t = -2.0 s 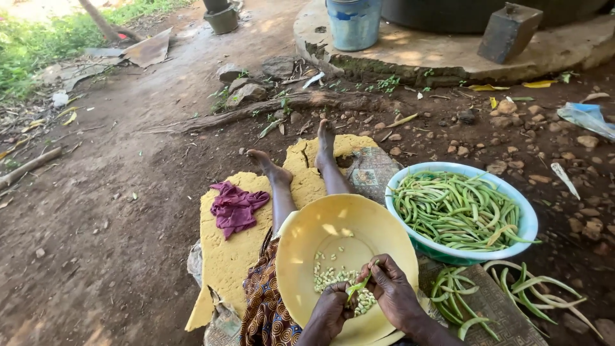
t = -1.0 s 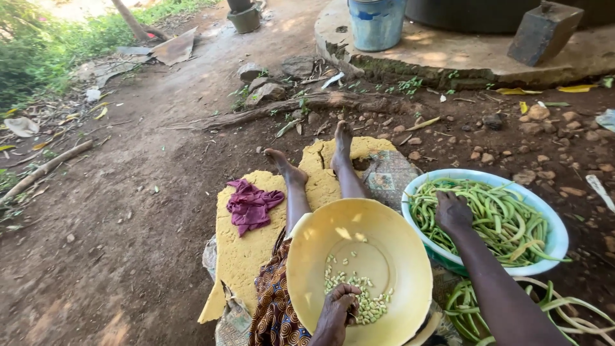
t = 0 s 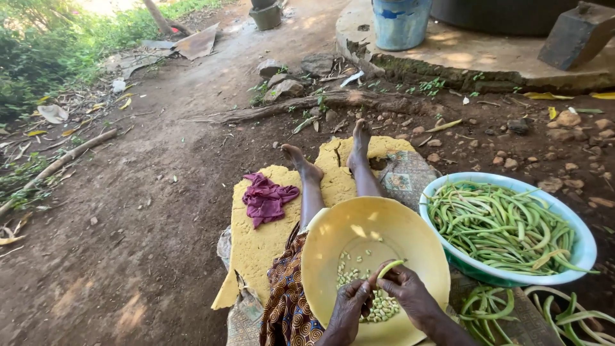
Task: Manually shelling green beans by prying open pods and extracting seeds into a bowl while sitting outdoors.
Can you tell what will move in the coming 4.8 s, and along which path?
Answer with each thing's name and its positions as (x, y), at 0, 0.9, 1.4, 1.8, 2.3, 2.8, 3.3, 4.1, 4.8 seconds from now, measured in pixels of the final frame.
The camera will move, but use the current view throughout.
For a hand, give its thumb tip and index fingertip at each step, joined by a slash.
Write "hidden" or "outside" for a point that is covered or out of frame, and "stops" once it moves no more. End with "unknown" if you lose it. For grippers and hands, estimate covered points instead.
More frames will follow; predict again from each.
slender pale green bean pod: (386, 268) (382, 273) (382, 277) (381, 277) (374, 282) (366, 280) (367, 279) (378, 283) (382, 277)
right hand: (380, 285)/(377, 276) (382, 285)/(381, 280) (379, 289)/(376, 285) (375, 291)/(370, 285) (378, 292)/(364, 280) (376, 294)/(361, 277) (372, 289)/(368, 276) (381, 281)/(377, 281) (375, 285)/(374, 285)

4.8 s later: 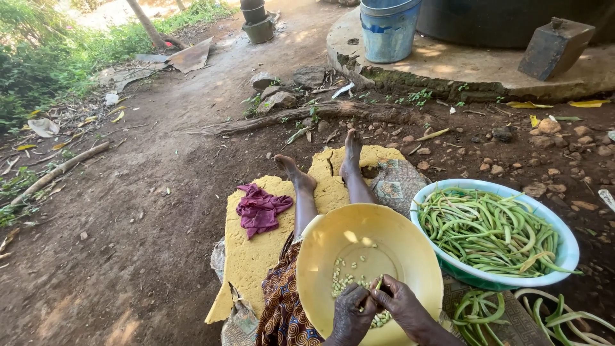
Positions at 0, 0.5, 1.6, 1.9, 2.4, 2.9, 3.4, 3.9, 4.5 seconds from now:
slender pale green bean pod: (378, 285) (375, 286) (371, 285) (365, 293) (370, 293) (377, 298) hidden hidden hidden
left hand: (373, 298)/(372, 302) (367, 289)/(366, 296) (370, 287)/(367, 281) (369, 292)/(364, 297) (368, 293)/(369, 296) (370, 298)/(373, 305) (387, 309)/(386, 312) (364, 293)/(367, 296) (373, 296)/(369, 297)
right hand: (371, 294)/(370, 294) (378, 293)/(371, 282) (378, 288)/(376, 284) (368, 297)/(370, 298) (375, 286)/(374, 293) (379, 286)/(373, 287) (470, 264)/(471, 275) (478, 235)/(475, 231) (376, 280)/(375, 284)

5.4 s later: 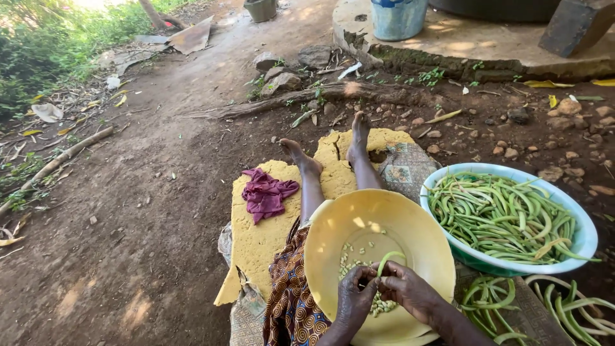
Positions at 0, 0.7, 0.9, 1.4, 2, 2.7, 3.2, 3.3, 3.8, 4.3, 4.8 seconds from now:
left hand: (379, 282)/(377, 277) (381, 293)/(382, 293) (381, 296)/(379, 299) (375, 285)/(376, 292) (383, 283)/(381, 289) (364, 284)/(374, 280) (383, 293)/(384, 293) (383, 291)/(379, 295) (375, 285)/(377, 286) (372, 275)/(376, 282) (381, 281)/(383, 277)
right hand: (382, 280)/(372, 271) (385, 277)/(386, 280) (383, 278)/(384, 280) (380, 285)/(381, 286) (384, 279)/(383, 280) (397, 262)/(393, 264) (387, 276)/(388, 279) (386, 275)/(385, 276) (382, 282)/(383, 281) (383, 282)/(380, 274) (385, 279)/(381, 277)

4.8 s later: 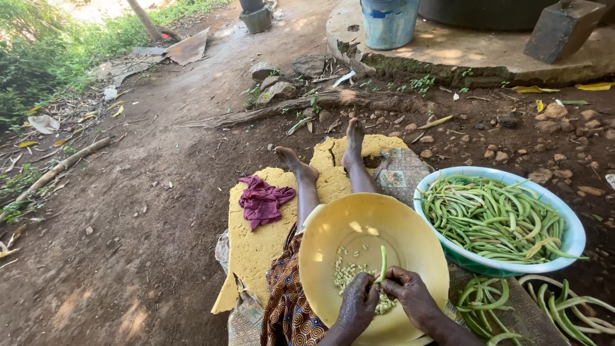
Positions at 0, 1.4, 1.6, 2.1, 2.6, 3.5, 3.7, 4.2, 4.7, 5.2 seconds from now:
broad curved green bean pod: (382, 267) (368, 277) (368, 276) (371, 286) (376, 282) (380, 284) (378, 289) (401, 270) (393, 259) (390, 260)
left hand: (377, 287)/(379, 283) (377, 289)/(381, 287) (376, 290)/(381, 286) (378, 288)/(379, 291) (377, 293)/(379, 286) (375, 288)/(376, 282) (363, 287)/(366, 284) (392, 305)/(387, 302) (380, 290)/(384, 297) (377, 297)/(381, 298)
right hand: (382, 285)/(378, 283) (380, 291)/(377, 279) (378, 290)/(374, 279) (379, 285)/(378, 289) (379, 286)/(379, 283) (382, 286)/(380, 286) (379, 293)/(377, 294) (407, 260)/(403, 260) (383, 280)/(379, 279) (380, 286)/(377, 287)

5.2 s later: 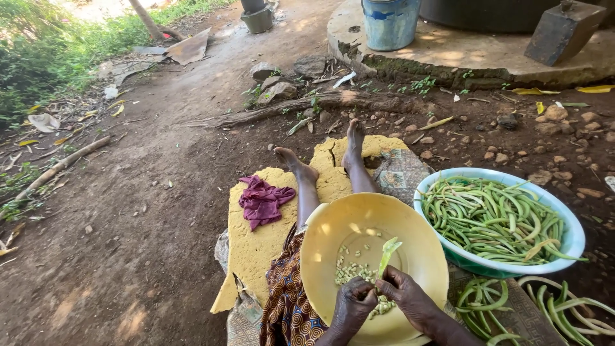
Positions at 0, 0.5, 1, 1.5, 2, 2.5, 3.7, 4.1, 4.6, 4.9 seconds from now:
broad curved green bean pod: (386, 258) (431, 239) hidden hidden hidden (517, 318) stops
left hand: (374, 295)/(378, 296) (381, 306)/(383, 311) (384, 311)/(386, 316) (382, 309)/(383, 312) (382, 289)/(385, 293) (369, 286)/(370, 294) (369, 287)/(367, 295) (365, 284)/(364, 293) (372, 281)/(368, 290) (370, 282)/(375, 279)
right hand: (377, 284)/(373, 285) (415, 270)/(415, 275) (504, 312)/(510, 286) (433, 215)/(439, 206) (494, 222)/(485, 220) (384, 257)/(379, 259) (369, 282)/(369, 283) (374, 281)/(370, 279) (378, 279)/(375, 276) (375, 285)/(371, 283)

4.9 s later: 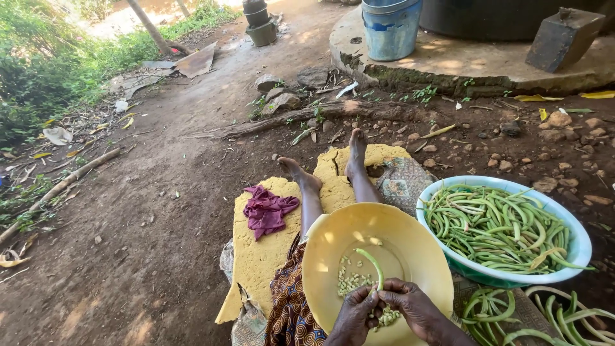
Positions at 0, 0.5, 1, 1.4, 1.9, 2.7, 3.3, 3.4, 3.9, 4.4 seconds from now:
long curved green bean pod: (376, 265) (389, 267) (387, 266) (386, 262) (384, 290) (367, 281) (365, 282) (365, 279) (373, 284) (387, 289)
left hand: (376, 295)/(381, 291) (386, 295)/(381, 310) (380, 305)/(380, 315) (376, 297)/(380, 304) (375, 301)/(382, 295) (383, 310)/(390, 311) (366, 293)/(366, 301) (365, 293)/(366, 300) (373, 296)/(374, 304) (382, 306)/(384, 312)
right hand: (381, 297)/(377, 295) (381, 288)/(382, 287) (382, 289)/(382, 285) (379, 298)/(377, 291) (379, 301)/(376, 295) (378, 300)/(375, 297) (377, 310)/(380, 310) (377, 310)/(379, 312) (381, 292)/(375, 290) (386, 286)/(383, 286)

